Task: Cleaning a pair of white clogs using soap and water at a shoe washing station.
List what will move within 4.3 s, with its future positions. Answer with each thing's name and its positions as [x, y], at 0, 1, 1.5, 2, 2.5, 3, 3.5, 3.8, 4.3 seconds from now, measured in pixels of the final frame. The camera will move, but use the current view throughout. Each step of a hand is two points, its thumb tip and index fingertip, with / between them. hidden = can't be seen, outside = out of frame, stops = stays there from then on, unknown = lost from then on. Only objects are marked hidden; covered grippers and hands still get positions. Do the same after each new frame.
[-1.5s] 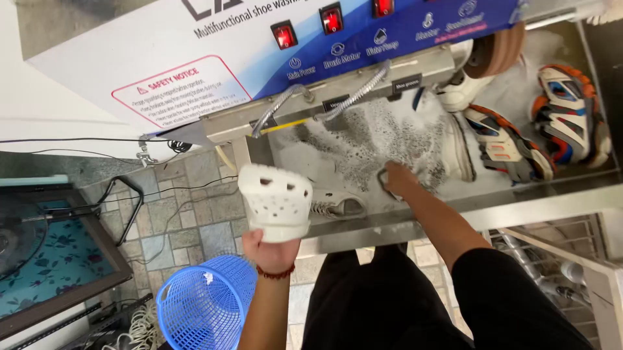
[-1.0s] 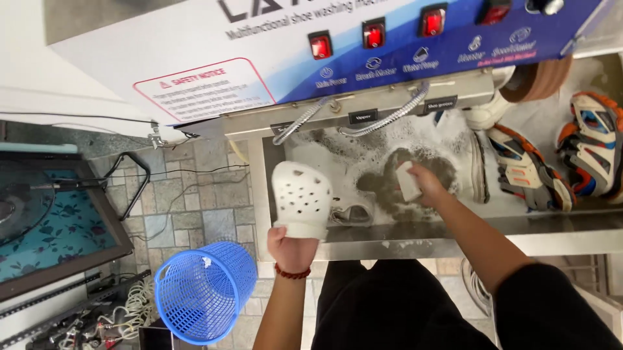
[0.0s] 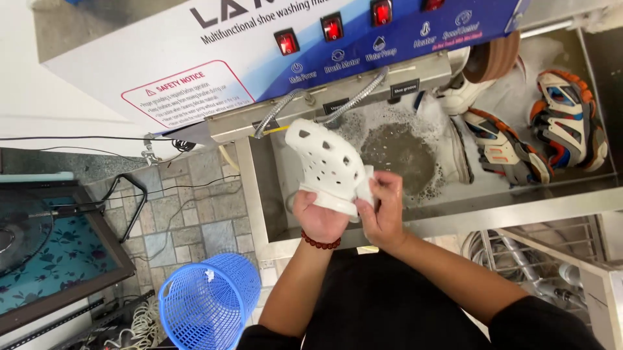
white clog: [328, 167] [346, 200] [339, 215] [346, 212] [336, 216] [336, 223] [336, 210] [341, 202] [360, 173]
white sponge block: [367, 187] [400, 182] [411, 202] [368, 213] [399, 211] [349, 234] [389, 202] [393, 183] [349, 213]
left hand: [312, 195]/[323, 159] [361, 234]/[370, 200] [376, 240]/[380, 222] [391, 239]/[390, 228] [373, 242]/[380, 216] [377, 241]/[385, 220] [372, 237]/[387, 210] [368, 239]/[380, 205] [310, 205]/[359, 184]
right hand: [359, 202]/[370, 184] [400, 202]/[395, 175] [414, 219]/[397, 206] [385, 237]/[369, 218] [412, 220]/[394, 216] [368, 243]/[346, 230] [398, 221]/[379, 211] [388, 206]/[375, 196] [354, 222]/[346, 211]

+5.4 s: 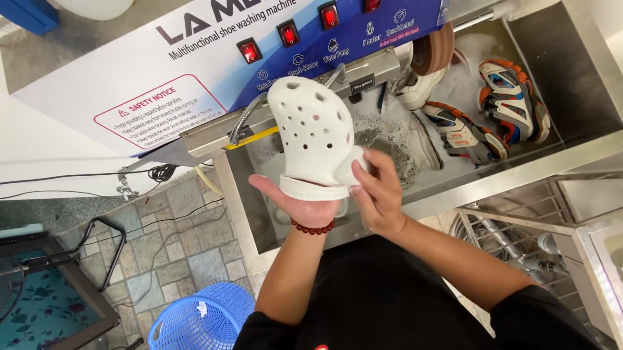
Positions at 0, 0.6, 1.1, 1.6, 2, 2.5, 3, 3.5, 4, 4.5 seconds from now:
white clog: [313, 141] [305, 145] [335, 159] [320, 162] [324, 163] [316, 171] [313, 161] [311, 197] [299, 211] [309, 183]
white sponge block: [351, 167] [354, 189] [359, 88] [350, 120] [343, 115] [344, 156] [348, 167] [353, 154] [326, 185] [306, 213]
left hand: [252, 181]/[309, 134] [246, 177]/[289, 127] [294, 196]/[326, 154] [299, 201]/[314, 157] [314, 196]/[323, 156] [293, 192]/[311, 160] [310, 188]/[316, 158] [348, 213]/[341, 184] [335, 232]/[340, 203] [346, 227]/[350, 207]
right hand: [355, 184]/[354, 162] [358, 206]/[355, 186] [362, 120]/[362, 91] [352, 145]/[349, 122] [354, 128]/[347, 105] [346, 173]/[343, 153] [350, 175]/[346, 154] [365, 173]/[345, 156] [347, 203]/[317, 192] [317, 230]/[296, 215]

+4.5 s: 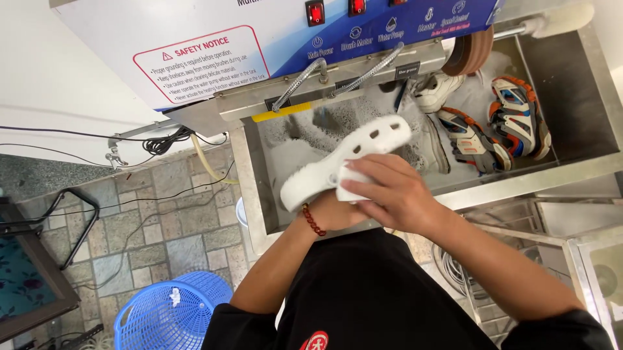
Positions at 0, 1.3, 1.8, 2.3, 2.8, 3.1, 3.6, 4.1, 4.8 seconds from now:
white clog: [341, 161] [368, 132] [367, 121] [344, 117] [337, 116] [328, 120] [305, 122] [310, 142] [309, 140]
white sponge block: [352, 183] [385, 181] [379, 172] [406, 180] [399, 162] [396, 164] [381, 152] [375, 161] [383, 143]
left hand: [374, 210]/[380, 190] [335, 171]/[356, 150] [329, 168]/[359, 143] [296, 156]/[332, 109] [333, 157]/[332, 109] [315, 148]/[323, 115] [295, 147]/[303, 114] [293, 144]/[317, 123] [286, 143]/[308, 119]
right hand: [359, 203]/[345, 182] [384, 198]/[386, 183] [374, 193]/[382, 172] [400, 195]/[418, 175] [396, 176]/[404, 159] [394, 185]/[402, 161] [383, 172]/[386, 146] [375, 187]/[375, 162] [384, 157]/[384, 138]

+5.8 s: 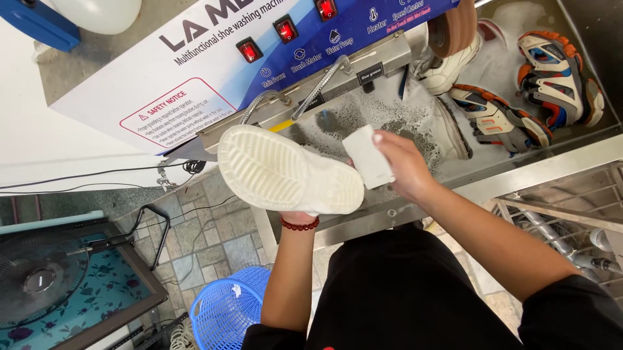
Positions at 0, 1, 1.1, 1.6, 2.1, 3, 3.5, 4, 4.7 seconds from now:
white clog: [289, 173] [282, 214] [289, 209] [325, 171] [315, 164] [300, 166] [296, 173] [303, 172] [308, 186]
white sponge block: [368, 157] [382, 170] [382, 148] [341, 150] [326, 151] [320, 171] [320, 168] [323, 153] [329, 161]
left hand: [267, 176]/[292, 150] [261, 223]/[277, 198] [268, 214]/[283, 193] [292, 171]/[292, 147] [330, 180]/[295, 135] [299, 178]/[274, 134] [299, 190]/[268, 142] [312, 191]/[281, 144] [287, 201]/[266, 149]
right hand: [377, 137]/[358, 136] [386, 169]/[382, 149] [379, 157]/[378, 141] [333, 166]/[334, 133] [325, 171]/[321, 142] [325, 184]/[320, 168] [322, 183]/[319, 163] [322, 170]/[319, 150] [335, 179]/[329, 156]

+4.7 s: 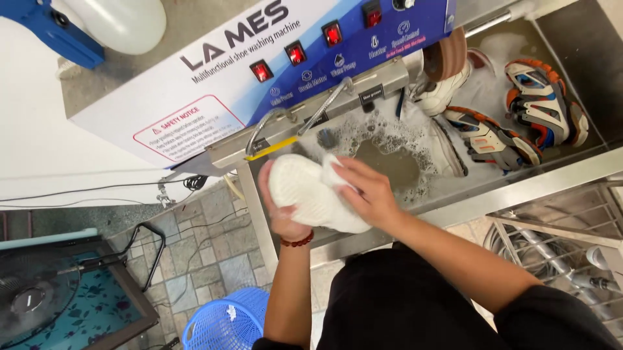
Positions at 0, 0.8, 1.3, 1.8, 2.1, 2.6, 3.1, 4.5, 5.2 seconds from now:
white clog: [313, 194] [307, 180] [325, 208] [316, 233] [315, 239] [311, 237] [314, 234] [327, 229] [330, 230]
white sponge block: [334, 171] [322, 193] [334, 193] [319, 214] [325, 223] [313, 239] [320, 222] [348, 218] [336, 233]
left hand: [294, 209]/[273, 160] [300, 196]/[285, 156] [313, 211]/[294, 191] [308, 238]/[286, 222] [296, 242]/[291, 229] [281, 237]/[287, 225] [292, 231]/[299, 219] [303, 228]/[298, 219] [304, 231]/[301, 226]
right hand: [339, 188]/[334, 167] [327, 199]/[320, 181] [341, 204]/[331, 187] [329, 222]/[315, 211] [334, 235]/[321, 220] [324, 252]/[309, 241] [334, 232]/[322, 219] [359, 227]/[348, 217] [349, 243]/[337, 236]

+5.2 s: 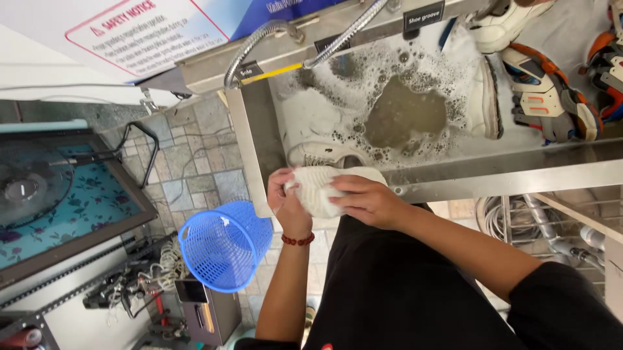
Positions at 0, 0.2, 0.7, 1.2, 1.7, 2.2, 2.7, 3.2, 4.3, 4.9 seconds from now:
white clog: [326, 191] [322, 193] [325, 190] [326, 181] [328, 188] [344, 190] [333, 188] [341, 188] [340, 189] [335, 194]
white sponge block: [332, 197] [343, 190] [349, 198] [340, 195] [325, 168] [358, 138] [342, 189] [335, 154] [368, 177] [354, 177]
left hand: [296, 187]/[293, 181] [291, 186]/[287, 181] [303, 191]/[308, 174] [307, 179]/[311, 168] [310, 178]/[315, 169] [333, 188]/[320, 158] [315, 176]/[328, 164] [323, 177]/[333, 161] [303, 185]/[307, 169] [303, 198]/[304, 181]
right hand: [345, 210]/[332, 202] [356, 202]/[344, 191] [361, 210]/[353, 199] [353, 208]/[346, 198] [338, 179]/[331, 168] [377, 122]/[358, 119] [348, 207]/[344, 193] [345, 165]/[339, 148] [376, 189]/[370, 178] [361, 189]/[357, 181]

